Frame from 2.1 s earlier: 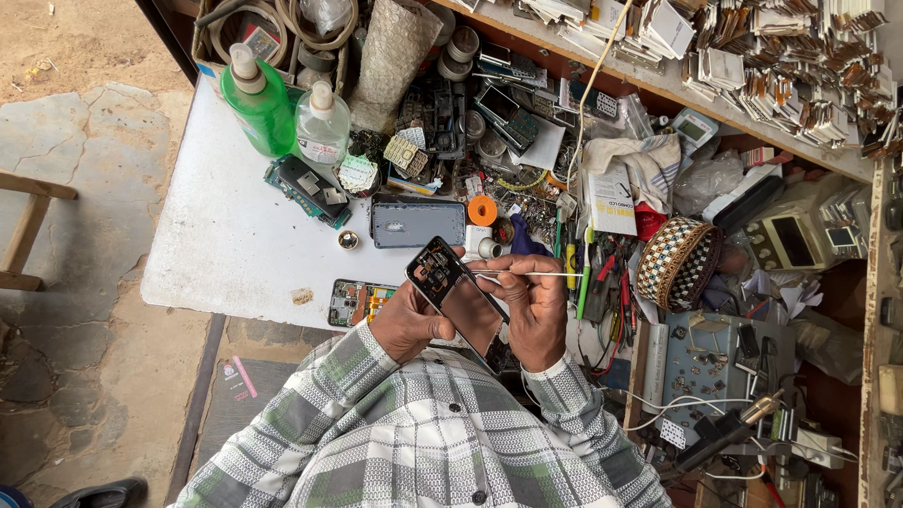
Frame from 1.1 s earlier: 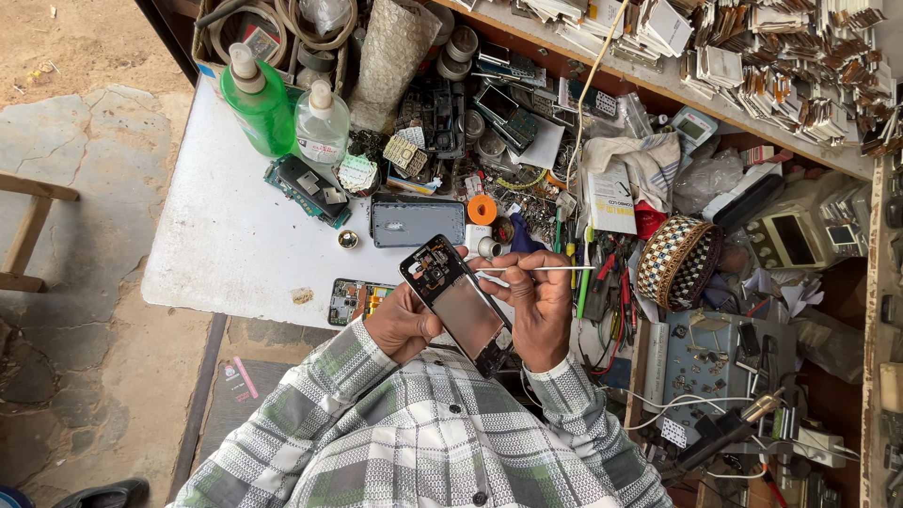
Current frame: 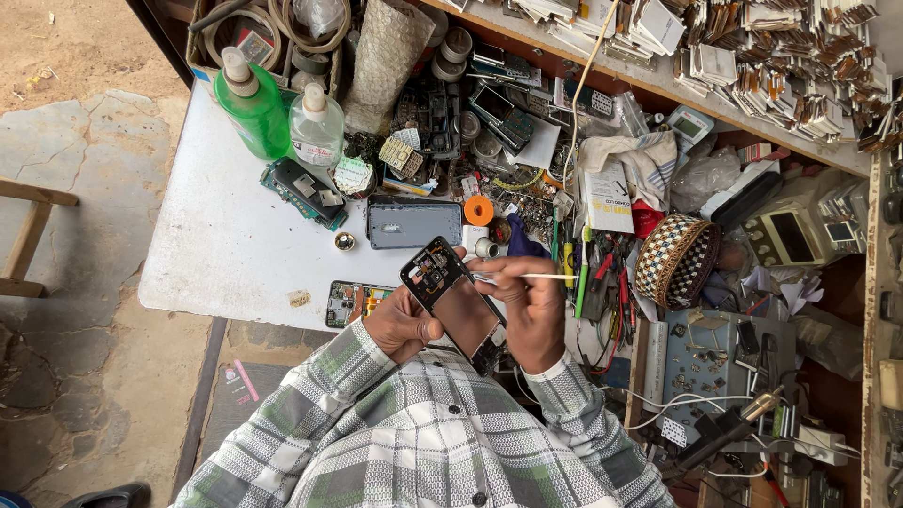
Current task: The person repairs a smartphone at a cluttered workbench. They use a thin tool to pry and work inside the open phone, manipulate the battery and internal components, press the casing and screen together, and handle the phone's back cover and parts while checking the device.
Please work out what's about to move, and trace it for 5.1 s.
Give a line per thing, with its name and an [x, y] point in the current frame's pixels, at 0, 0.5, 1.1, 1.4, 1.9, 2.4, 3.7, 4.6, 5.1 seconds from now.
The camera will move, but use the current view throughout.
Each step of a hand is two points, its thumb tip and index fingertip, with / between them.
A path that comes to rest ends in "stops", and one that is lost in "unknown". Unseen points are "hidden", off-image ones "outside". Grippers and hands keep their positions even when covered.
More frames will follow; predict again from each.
black phone rear housing frame: [453, 301] [463, 308] [463, 306] [450, 274] [462, 280] [491, 252] [509, 246] [518, 255] [505, 258]
smartphone display assembly with orange flex cables: [364, 305] [364, 305] [364, 305] [364, 305] [364, 305] [364, 305] [364, 305] [392, 279] [384, 288]
thin metal pry tool: [523, 275] [534, 272] [558, 281] [505, 294] [507, 284] [508, 274] stops
left hand: [438, 327]/[457, 259] [456, 330]/[462, 263] [455, 318]/[453, 263] [444, 280]/[438, 243] [454, 281]/[448, 246] [480, 264]/[450, 221] [415, 281]/[374, 268] [402, 278]/[352, 285] [392, 290]/[353, 290]
right hand: [503, 274]/[504, 265] [518, 288]/[515, 279] [563, 290]/[554, 269] [509, 296]/[511, 288] [526, 288]/[482, 285] [512, 298]/[504, 271] [541, 274]/[519, 249] [559, 263]/[508, 270] [547, 262]/[494, 270]

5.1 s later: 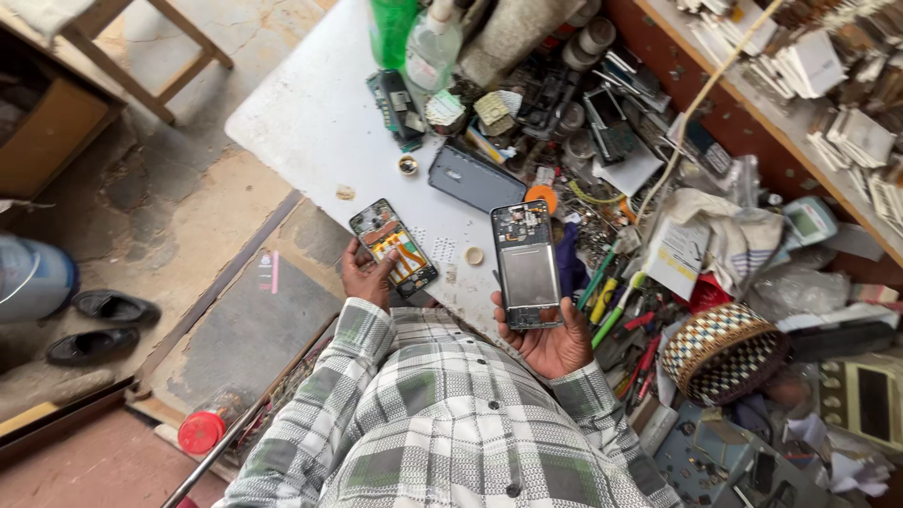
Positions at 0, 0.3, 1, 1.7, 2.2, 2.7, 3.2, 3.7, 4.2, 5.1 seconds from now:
black phone rear housing frame: [526, 265] [514, 256] [498, 223] [480, 192] [519, 194] [441, 190] [422, 185] [431, 198] [447, 217] [473, 211]
smartphone display assembly with orange flex cables: [394, 247] [386, 250] [396, 224] [413, 172] [407, 166] [398, 192] [386, 168] [397, 178] [415, 197] [448, 184]
left hand: [396, 247]/[359, 230] [391, 245]/[361, 236] [391, 232]/[390, 208] [359, 135]/[443, 160] [360, 121]/[443, 142] [370, 147]/[420, 183] [361, 127]/[451, 149] [370, 171]/[460, 169] [402, 230]/[475, 171] [453, 271]/[492, 178]
right hand: [572, 291]/[508, 275] [556, 280]/[494, 268] [501, 280]/[535, 230] [452, 254]/[539, 228] [475, 256]/[574, 240] [416, 258]/[502, 231] [409, 253]/[485, 213] [422, 269]/[494, 230] [432, 283]/[466, 242] [436, 261]/[477, 192]

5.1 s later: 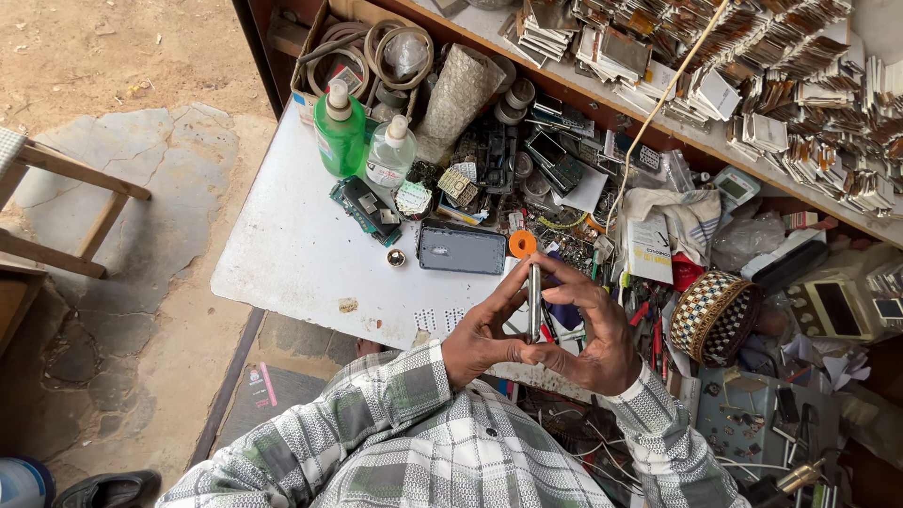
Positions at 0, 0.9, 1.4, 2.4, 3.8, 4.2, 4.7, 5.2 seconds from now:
black phone rear housing frame: [536, 302] [534, 308] [531, 307] [518, 291] [500, 265] [496, 261] [496, 264] [503, 277]
smartphone display assembly with orange flex cables: [533, 302] [531, 309] [528, 308] [515, 293] [498, 269] [494, 265] [496, 264] [503, 277]
left hand: [533, 355]/[528, 262] [532, 331]/[497, 253] [536, 321]/[493, 253] [528, 314]/[480, 240] [477, 262]/[473, 210] [500, 265]/[511, 235] [519, 276]/[526, 241] [516, 292]/[509, 260]
right hand: [531, 359]/[548, 294] [503, 330]/[540, 293] [519, 310]/[535, 286] [508, 305]/[549, 275] [553, 316]/[560, 306] [537, 319]/[541, 312] [562, 307]/[547, 305] [565, 321]/[550, 311]

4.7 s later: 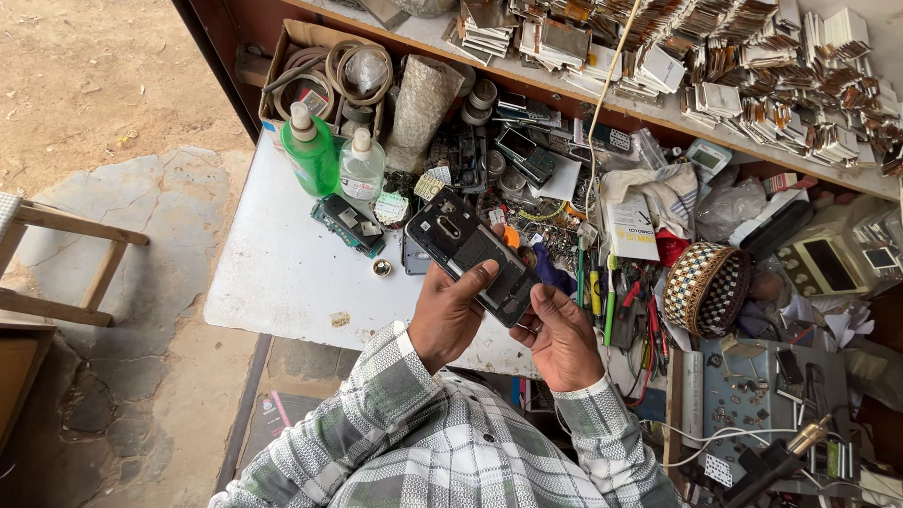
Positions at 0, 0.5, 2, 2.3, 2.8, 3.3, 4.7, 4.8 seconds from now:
black phone rear housing frame: [473, 257] [479, 268] [500, 274] [499, 283] [498, 274] [492, 267] [512, 264] [519, 268]
smartphone display assembly with orange flex cables: [473, 257] [479, 268] [497, 276] [497, 285] [496, 275] [491, 268] [510, 265] [517, 269]
left hand: [491, 264]/[497, 231] [492, 281]/[483, 251] [488, 302]/[456, 212] [486, 280]/[443, 207] [499, 277]/[466, 217] [506, 278]/[469, 217] [513, 266]/[480, 211] [517, 266]/[485, 211]
right hand: [543, 291]/[530, 291] [546, 303]/[531, 296] [515, 336]/[520, 291] [519, 324]/[524, 292] [514, 295]/[524, 294] [505, 285]/[512, 278] [513, 280]/[536, 250] [522, 285]/[531, 266]

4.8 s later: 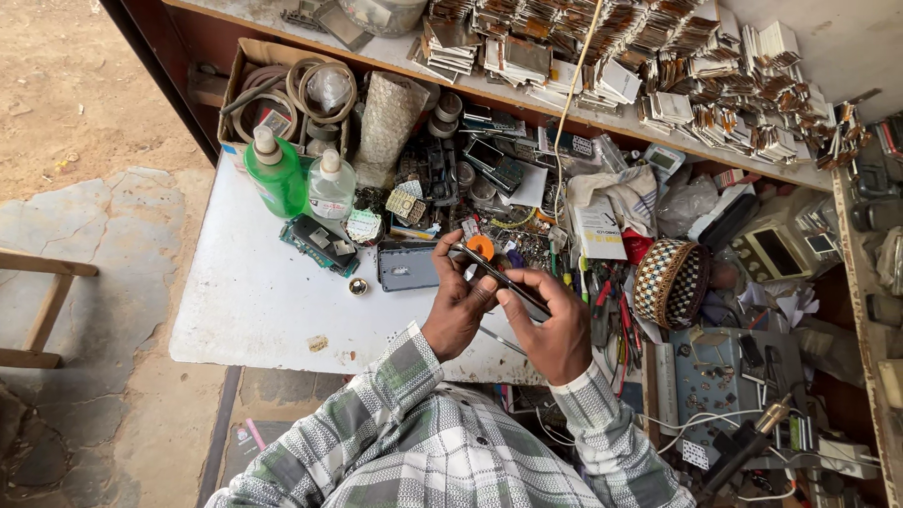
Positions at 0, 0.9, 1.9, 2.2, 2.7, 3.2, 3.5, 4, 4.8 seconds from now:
black phone rear housing frame: [499, 279] [492, 277] [494, 268] [495, 267] [498, 269] [494, 267] [480, 258] [485, 259] [474, 261]
smartphone display assembly with orange flex cables: [498, 281] [490, 282] [492, 273] [492, 272] [496, 275] [491, 273] [476, 263] [481, 262] [470, 266]
left hand: [497, 278]/[462, 225] [499, 278]/[464, 224] [495, 266]/[464, 215] [500, 263]/[469, 209] [501, 262]/[470, 210] [487, 259]/[455, 208] [470, 249]/[437, 201] [470, 282]/[435, 199] [477, 275]/[420, 199]
right hand: [504, 296]/[511, 277] [510, 280]/[507, 279] [517, 276]/[505, 267] [508, 268]/[505, 273] [512, 264]/[508, 268] [523, 271]/[507, 259] [526, 301]/[524, 256] stops

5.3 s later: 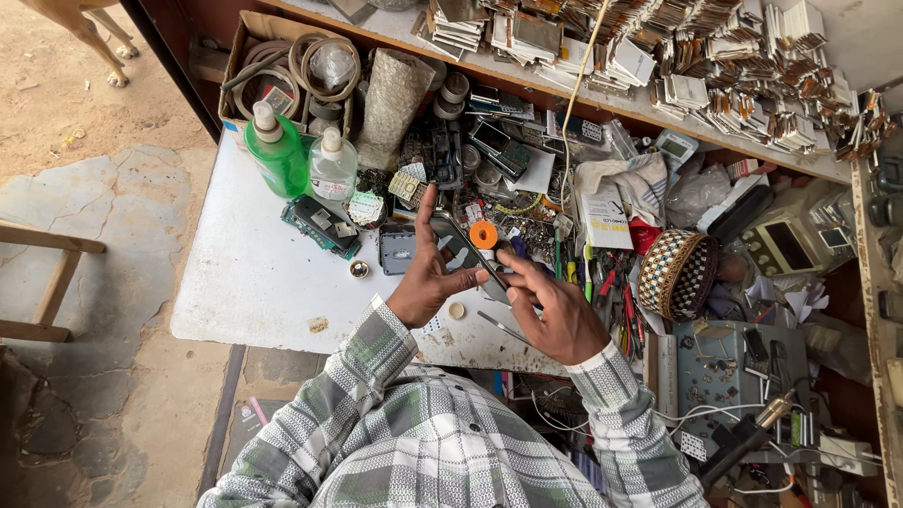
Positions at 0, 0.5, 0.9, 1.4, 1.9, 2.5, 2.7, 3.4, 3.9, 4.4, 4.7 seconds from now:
black phone rear housing frame: [476, 254] [463, 245] [474, 242] [470, 252] [477, 259] [476, 258] [472, 253] [465, 252] [458, 263] [466, 276] [460, 278]
smartphone display assembly with orange flex cables: [470, 258] [460, 248] [474, 242] [470, 252] [477, 259] [476, 258] [472, 253] [465, 252] [458, 263] [466, 276] [460, 278]
left hand: [484, 279]/[430, 186] [478, 260]/[388, 187] [452, 276]/[421, 190] [463, 278]/[416, 202] [457, 296]/[428, 206] [452, 294]/[428, 202] [449, 291]/[420, 201] [462, 278]/[407, 202] [477, 289]/[408, 210] [482, 300]/[419, 214] [479, 301]/[416, 212]
right hand: [515, 293]/[506, 252] [505, 300]/[503, 240] [524, 289]/[544, 231] [521, 302]/[538, 244] [511, 296]/[513, 249] [522, 287]/[523, 245] [527, 305]/[535, 245] [520, 302]/[533, 249] [509, 317]/[516, 260] [501, 283]/[514, 230] [492, 288]/[505, 232]

